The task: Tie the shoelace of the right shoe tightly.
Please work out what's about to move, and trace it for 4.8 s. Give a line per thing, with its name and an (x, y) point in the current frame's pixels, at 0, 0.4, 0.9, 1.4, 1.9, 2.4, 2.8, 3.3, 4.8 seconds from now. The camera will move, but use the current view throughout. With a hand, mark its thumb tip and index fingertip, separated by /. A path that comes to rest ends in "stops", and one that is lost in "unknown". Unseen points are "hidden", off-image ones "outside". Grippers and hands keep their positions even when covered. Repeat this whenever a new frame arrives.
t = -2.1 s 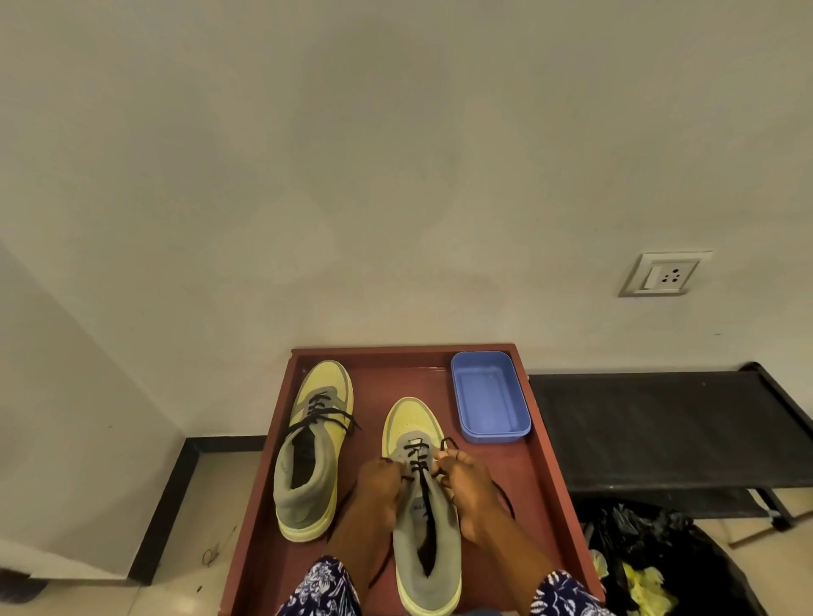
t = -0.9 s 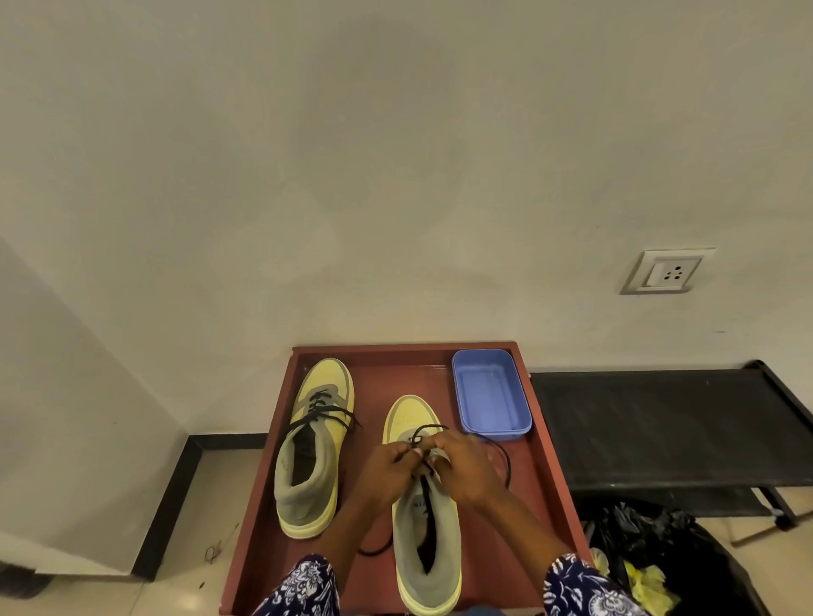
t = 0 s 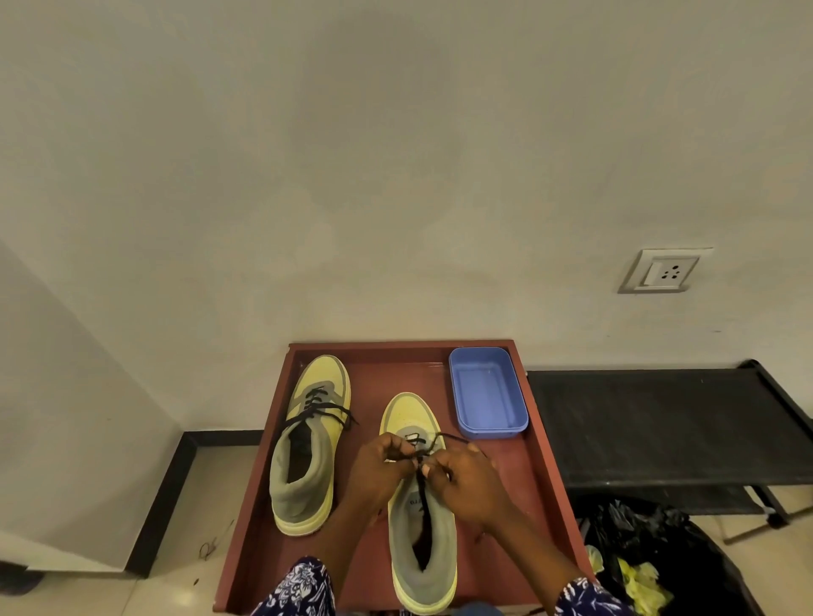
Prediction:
left hand: (410, 467)/(413, 456) (406, 459)/(417, 450) (406, 461)/(415, 454) (404, 465)/(413, 465) (409, 460)/(419, 455) (405, 459)/(409, 458) (402, 452)/(412, 459) (399, 453)/(411, 462) (396, 455)/(411, 462)
right hand: (425, 462)/(422, 472) (431, 456)/(414, 438) (424, 459)/(412, 442) (421, 461)/(413, 461) (421, 465)/(429, 467) (430, 460)/(428, 460) (430, 455)/(422, 448) (429, 453)/(444, 472) (433, 438)/(434, 442)

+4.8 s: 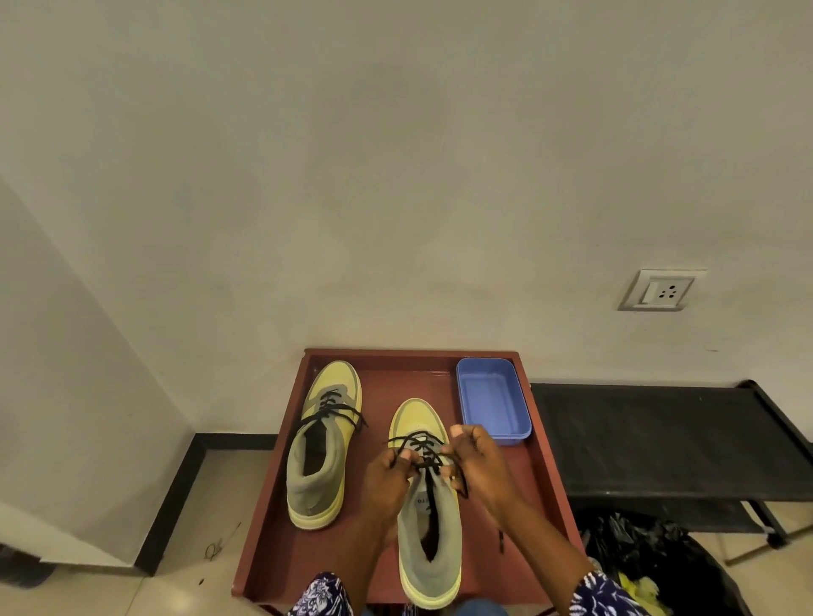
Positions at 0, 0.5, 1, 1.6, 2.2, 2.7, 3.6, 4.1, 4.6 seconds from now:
left hand: (406, 453)/(420, 460) (402, 453)/(416, 462) (399, 455)/(414, 461) (399, 458)/(412, 460) (407, 454)/(417, 457) (403, 453)/(412, 458) (385, 469)/(387, 474) (411, 468)/(418, 463) (411, 463)/(412, 464)
right hand: (443, 437)/(443, 441) (468, 445)/(452, 431) (501, 417)/(496, 395) (511, 481)/(505, 467) (442, 471)/(433, 473) (448, 470)/(442, 474) (463, 476)/(455, 477) (442, 472)/(427, 466) (439, 466)/(436, 461)

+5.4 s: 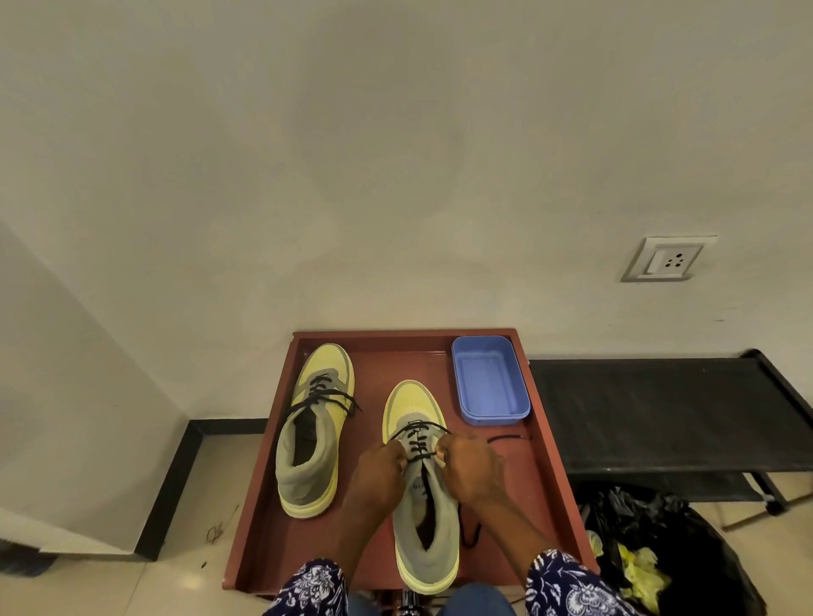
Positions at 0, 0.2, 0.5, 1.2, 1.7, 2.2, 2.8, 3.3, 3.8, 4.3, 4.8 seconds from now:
black shoelace: (422, 453) (421, 454) (421, 454) (421, 456) (423, 451) (422, 444) (415, 437) (420, 436) stops
left hand: (396, 455)/(398, 455) (393, 455)/(396, 456) (395, 455)/(395, 456) (386, 481)/(388, 483) (397, 424)/(409, 441) (397, 438)/(407, 429) (408, 446)/(409, 439) (422, 438)/(427, 445) (414, 430)/(421, 441) (419, 435)/(422, 446) (424, 449)/(430, 449)
right hand: (447, 452)/(442, 449) (445, 455)/(442, 450) (441, 456)/(438, 449) (451, 470)/(442, 473) (445, 438)/(448, 465) (432, 433)/(419, 433) (422, 443)/(425, 427) (419, 437)/(419, 439) (422, 448)/(419, 440) (426, 450)/(422, 437) (431, 444)/(426, 433)

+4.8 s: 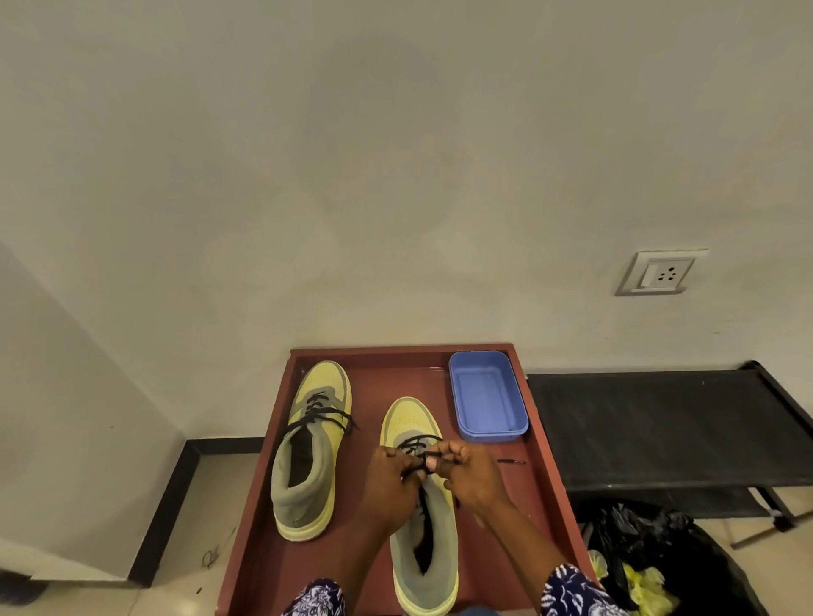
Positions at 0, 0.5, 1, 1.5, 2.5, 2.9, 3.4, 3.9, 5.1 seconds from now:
left hand: (421, 468)/(428, 467) (427, 470)/(421, 480) (397, 472)/(400, 469) (378, 473)/(386, 476) (380, 472)/(380, 478) (377, 468)/(379, 475) (373, 467)/(380, 468) (370, 469)/(376, 473) (355, 471)/(366, 470)
right hand: (427, 462)/(422, 451) (427, 462)/(422, 455) (434, 463)/(432, 463) (455, 467)/(443, 465) (448, 463)/(450, 478) (477, 447)/(471, 459) (474, 446)/(470, 464) (494, 440)/(495, 466) (489, 457)/(503, 483)

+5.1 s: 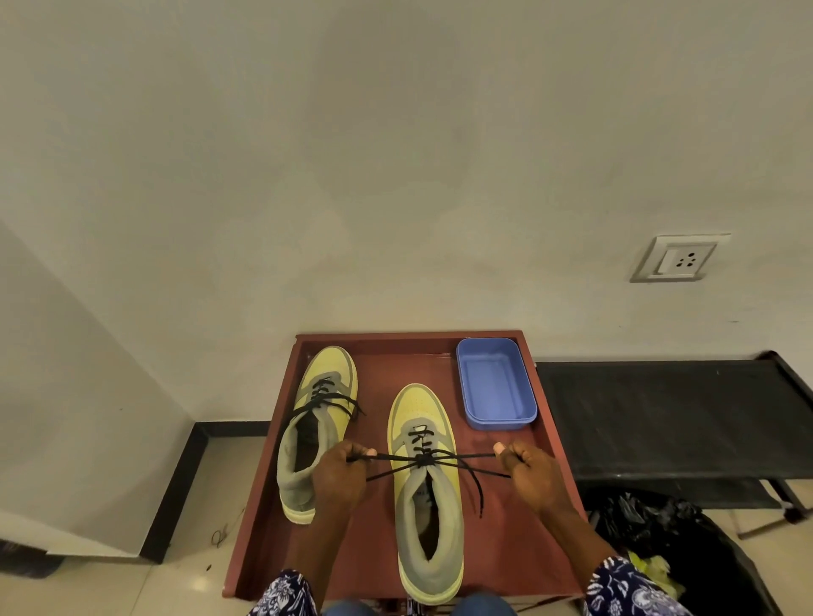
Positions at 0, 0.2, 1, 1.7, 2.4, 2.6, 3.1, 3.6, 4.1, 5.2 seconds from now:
yellow and grey sneaker: (426, 493) (426, 493) (426, 493) (426, 493) (425, 494) (425, 495) (400, 469) (385, 437) stops
black shoelace: (426, 458) (422, 458) (427, 456) (429, 460) (380, 401) stops
left hand: (361, 456)/(372, 456) (365, 451)/(372, 455) (412, 482)/(421, 470) (399, 494)/(409, 489) (419, 505)/(403, 467) (424, 498)/(407, 460) (384, 454)/(372, 438) (361, 441)/(349, 421) (359, 441)/(356, 434) (359, 457)/(357, 439)
right hand: (496, 446)/(511, 472) (491, 460)/(505, 486) (444, 464)/(426, 443) (459, 471)/(453, 470) (429, 489)/(437, 483) (431, 500)/(446, 489) (414, 466)/(421, 456) (399, 440)/(408, 421) (400, 441)/(409, 416) (378, 461)/(387, 458)

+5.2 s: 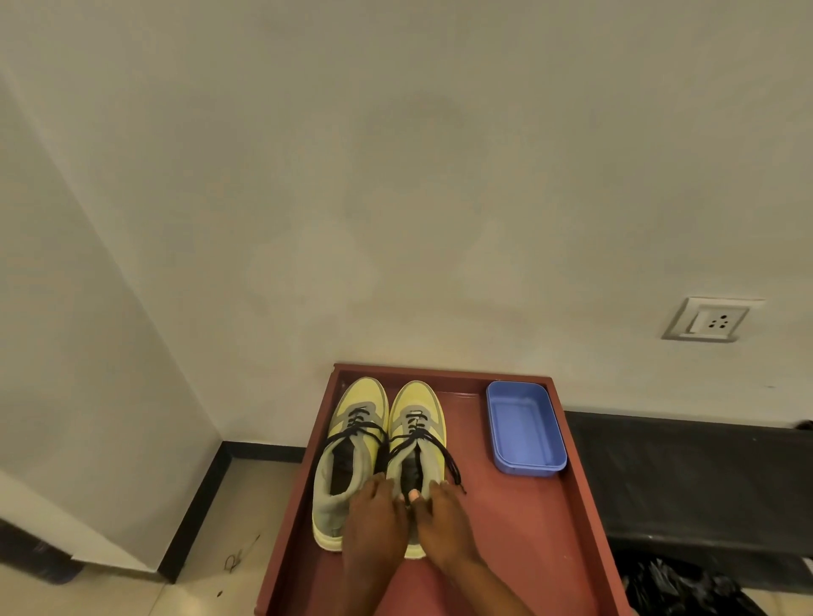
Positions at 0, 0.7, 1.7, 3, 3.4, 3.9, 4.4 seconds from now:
yellow and grey sneaker: (348, 462) (350, 464) (355, 464) (357, 465) (357, 465) (357, 464) (365, 474)
left hand: (394, 486)/(391, 469) (356, 517)/(334, 477) (370, 536)/(348, 478) (351, 482)/(350, 500) (357, 484)/(351, 501) (350, 498)/(351, 503) (364, 510)/(364, 518)
right hand: (411, 492)/(418, 492) (406, 527)/(396, 485) (393, 536)/(394, 480) (403, 485)/(431, 470) (403, 491)/(422, 493) (402, 502)/(415, 498) (421, 514)/(431, 501)

